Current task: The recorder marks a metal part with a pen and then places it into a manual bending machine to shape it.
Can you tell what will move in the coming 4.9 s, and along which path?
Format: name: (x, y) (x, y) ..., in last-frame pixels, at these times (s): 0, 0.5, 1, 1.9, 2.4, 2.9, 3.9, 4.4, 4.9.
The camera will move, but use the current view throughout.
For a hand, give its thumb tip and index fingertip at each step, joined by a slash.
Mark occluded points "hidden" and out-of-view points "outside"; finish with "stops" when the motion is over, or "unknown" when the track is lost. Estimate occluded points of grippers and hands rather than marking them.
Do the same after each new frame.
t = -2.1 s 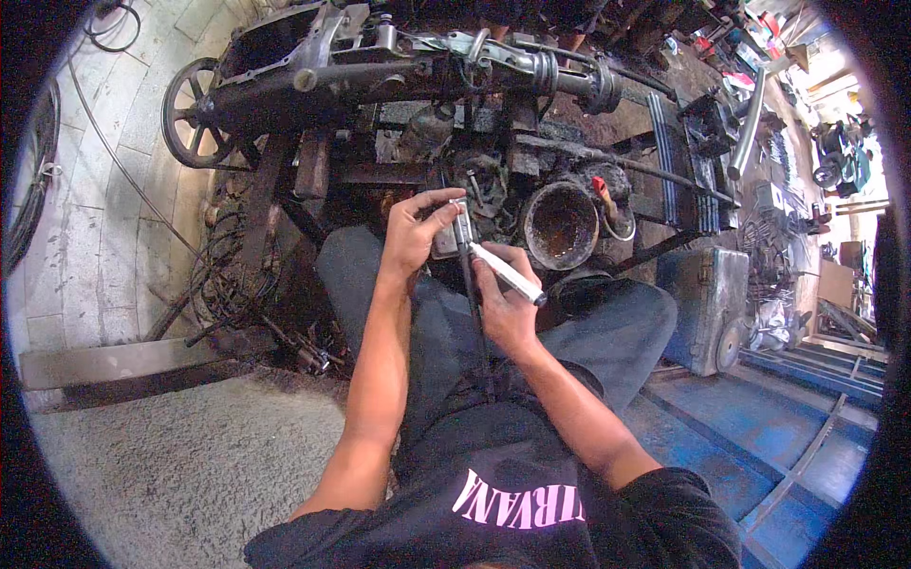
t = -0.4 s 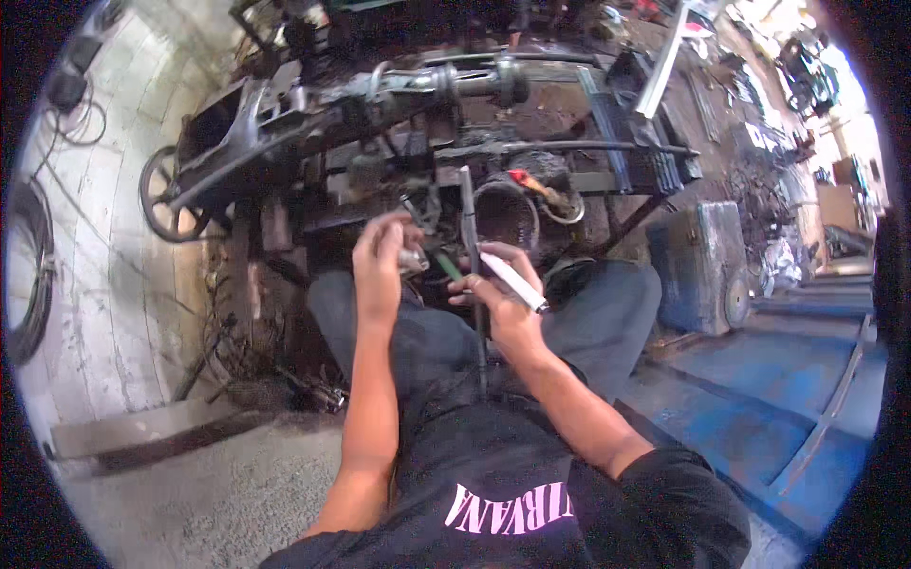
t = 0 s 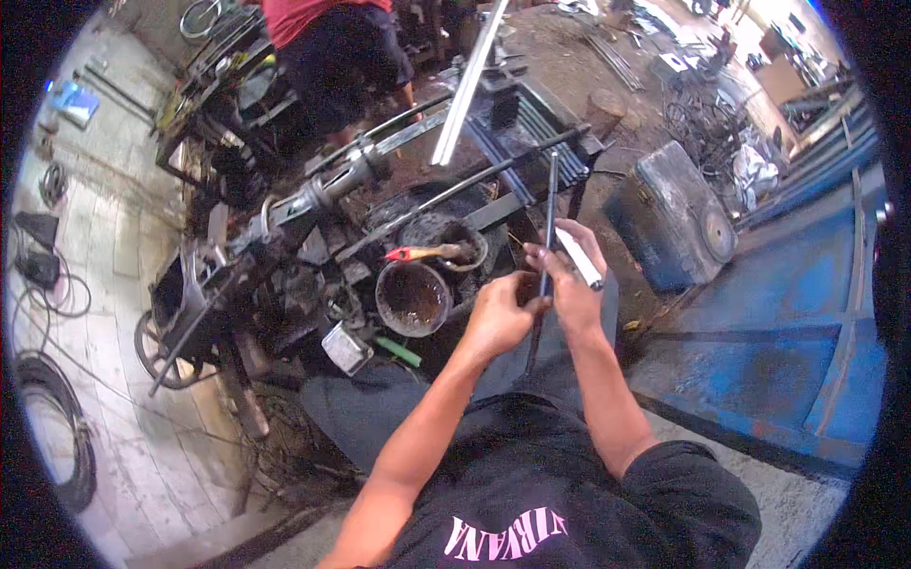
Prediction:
white marker pen: (579, 257) (647, 278) (633, 252) (614, 209) (618, 208) (615, 206) (604, 192) stops
dark steel rod: (547, 263) (598, 219) (601, 184) (571, 154) (564, 139) (566, 133) (558, 126) stops
left hand: (544, 300)/(535, 279) (594, 232)/(593, 242) (585, 194)/(577, 195) (569, 175)/(546, 155) (567, 179)/(544, 159) (568, 181)/(549, 163) (562, 182)/(542, 155) stops
right hand: (545, 252)/(555, 224) (632, 261)/(635, 245) (615, 235)/(627, 217) (593, 193)/(602, 185) (596, 189)/(606, 182) (596, 190)/(607, 181) (584, 177)/(593, 169) stops

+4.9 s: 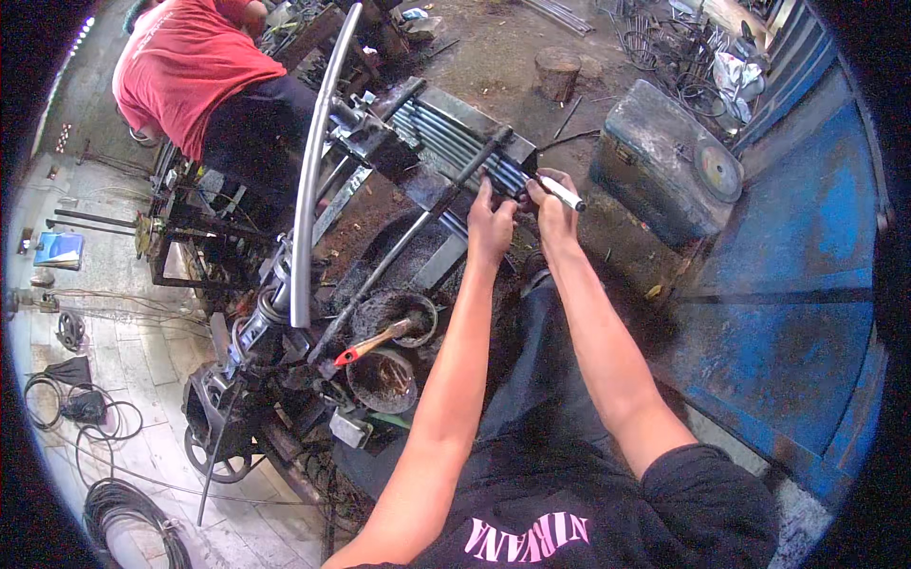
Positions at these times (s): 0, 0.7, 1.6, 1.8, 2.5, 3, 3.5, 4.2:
white marker pen: (562, 193) (541, 274) (471, 242) (477, 252) (549, 308) (616, 327) (604, 372) (422, 436)
dark steel rod: hidden hidden (421, 196) (426, 202) (455, 281) (501, 296) (477, 359) (409, 441)
left hand: (510, 202)/(483, 172) (469, 311)/(454, 275) (415, 359)/(411, 333) (419, 356)/(416, 330) (495, 314)/(486, 302) (519, 294)/(526, 289) (441, 371)/(460, 358) (395, 421)/(408, 420)
right hand: (528, 183)/(537, 170) (513, 257)/(508, 246) (476, 232)/(463, 216) (480, 249)/(473, 230) (523, 313)/(524, 296) (587, 319)/(588, 307) (576, 396)/(574, 368) (406, 441)/(396, 426)

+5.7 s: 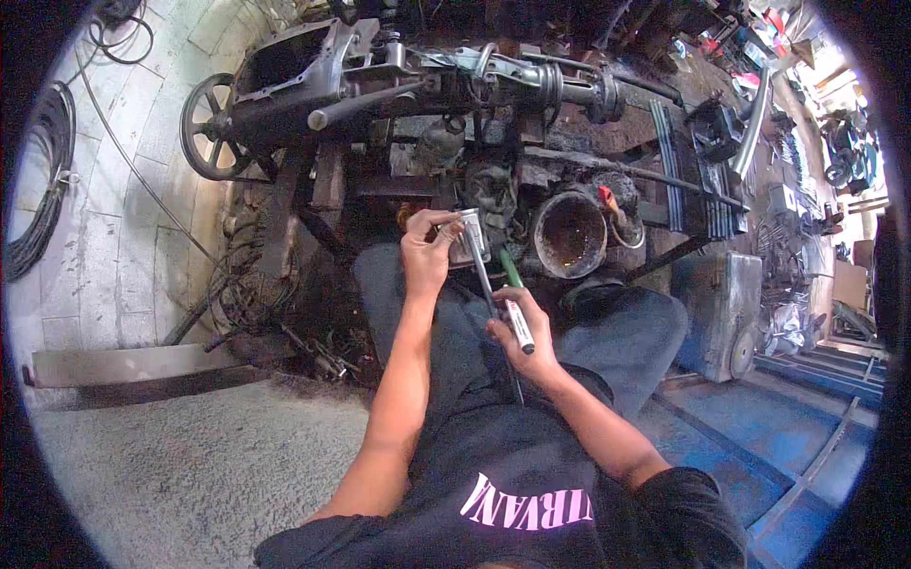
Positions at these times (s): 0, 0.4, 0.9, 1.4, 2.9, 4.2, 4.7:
white marker pen: (520, 324) (516, 331) (517, 329) (524, 277) (527, 281) (529, 272) (527, 273)
left hand: (461, 224)/(457, 218) (461, 225)/(459, 218) (464, 222)/(462, 220) (464, 221)/(463, 219) (471, 264)/(467, 217) stops
right hand: (494, 323)/(499, 297) (494, 322)/(492, 303) (497, 315)/(498, 297) (504, 261)/(499, 249) (506, 266)/(500, 254) (499, 265)/(503, 268) (495, 267)/(498, 263)

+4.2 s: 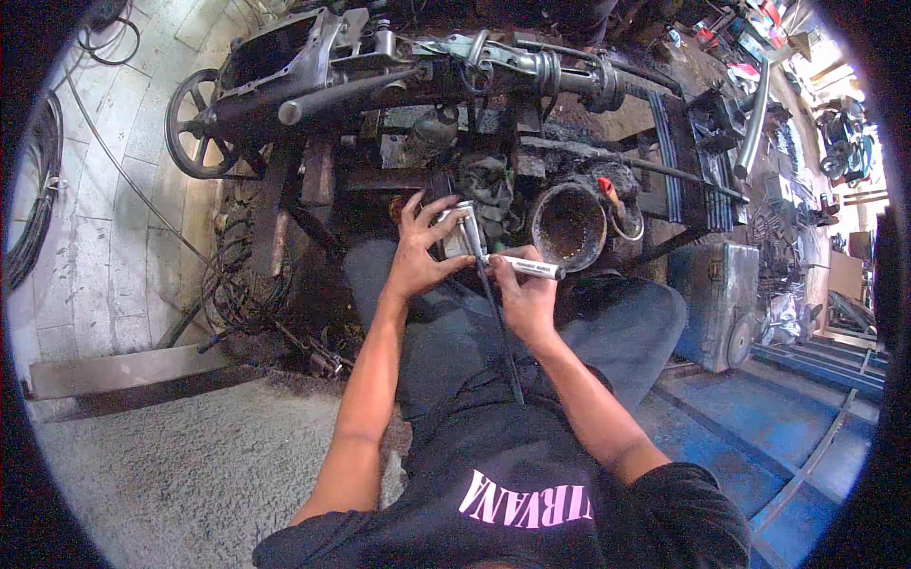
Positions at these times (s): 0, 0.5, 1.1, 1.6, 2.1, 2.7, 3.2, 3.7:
white marker pen: (525, 266) (523, 267) (527, 268) (533, 271) (535, 281) (529, 295) stops
left hand: (468, 261)/(465, 214) (469, 261)/(465, 214) (471, 261)/(465, 213) (484, 227)/(476, 176) (457, 208)/(454, 198) (474, 212)/(472, 212) (465, 213)/(468, 212) (463, 214)/(468, 212)
right hand: (494, 259)/(498, 262) (490, 261)/(493, 258) (497, 259)/(500, 259) (511, 258)/(510, 255) (509, 270)/(510, 261) (500, 286)/(506, 269) stops

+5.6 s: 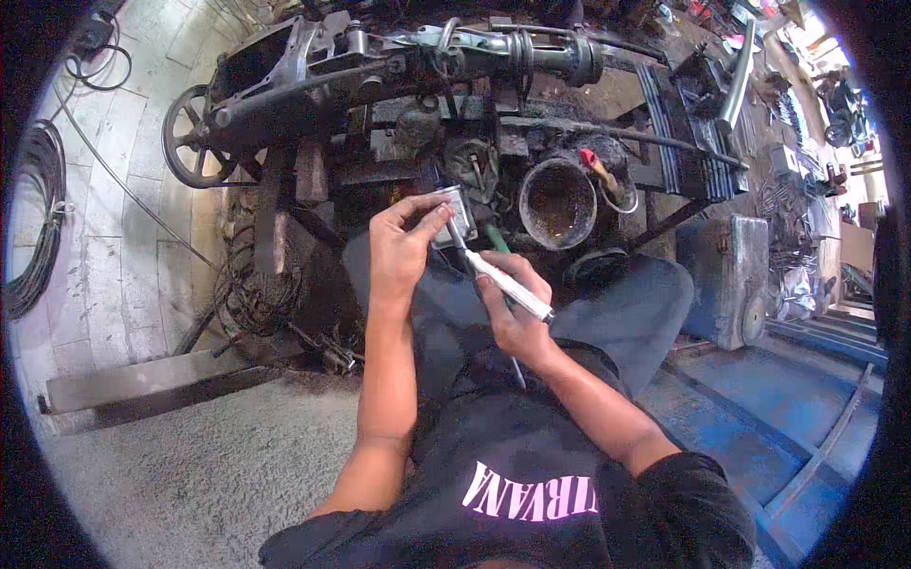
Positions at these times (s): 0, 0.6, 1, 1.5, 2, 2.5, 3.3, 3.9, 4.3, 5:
white marker pen: (510, 284) (513, 279) (511, 281) (509, 282) (505, 294) (502, 292) (509, 282) (545, 281) (529, 325) (514, 285)
dark steel rod: (485, 294) (484, 295) (483, 296) (481, 296) (480, 297) (481, 297) (485, 298) (499, 257) (487, 326) (483, 289)
left hand: (447, 210)/(447, 201) (444, 211)/(449, 200) (436, 214)/(446, 199) (433, 212)/(447, 199) (435, 214)/(442, 201) (439, 214)/(443, 201) (446, 211)/(446, 203) (426, 193)/(447, 210) (471, 249)/(480, 279) (479, 261)/(476, 269)
right hand: (481, 277)/(486, 257) (484, 273)/(488, 255) (483, 274)/(487, 256) (482, 274)/(488, 256) (477, 286)/(484, 265) (476, 282)/(482, 262) (482, 276)/(485, 256) (505, 284)/(513, 243) (504, 311)/(496, 294) (490, 292)/(499, 255)

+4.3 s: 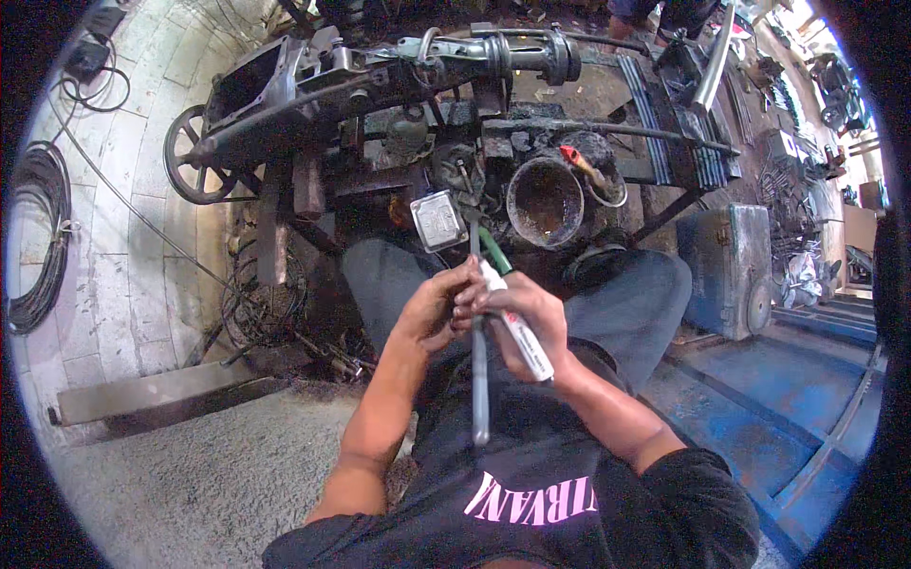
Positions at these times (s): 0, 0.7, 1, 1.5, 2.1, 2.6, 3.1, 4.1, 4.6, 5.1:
white marker pen: (517, 324) (507, 287) (507, 287) (508, 294) (505, 300) (505, 301) (508, 302) (503, 300) (512, 275) (506, 272)
dark steel rod: (478, 327) (478, 292) (484, 291) (482, 291) (474, 291) stops
left hand: (462, 253)/(472, 282) (473, 265)/(471, 273) (457, 187)/(442, 194) (459, 164)/(445, 157) (429, 206)/(434, 198) (434, 213)/(440, 201) stops
right hand: (493, 312)/(481, 296) (484, 295)/(490, 257) (492, 294)/(491, 257) (492, 296)/(492, 260) (486, 301)/(485, 266) (485, 306)/(483, 270) (487, 306)/(485, 270) (482, 310)/(480, 272) (489, 269)/(481, 242) (479, 262)/(477, 251)

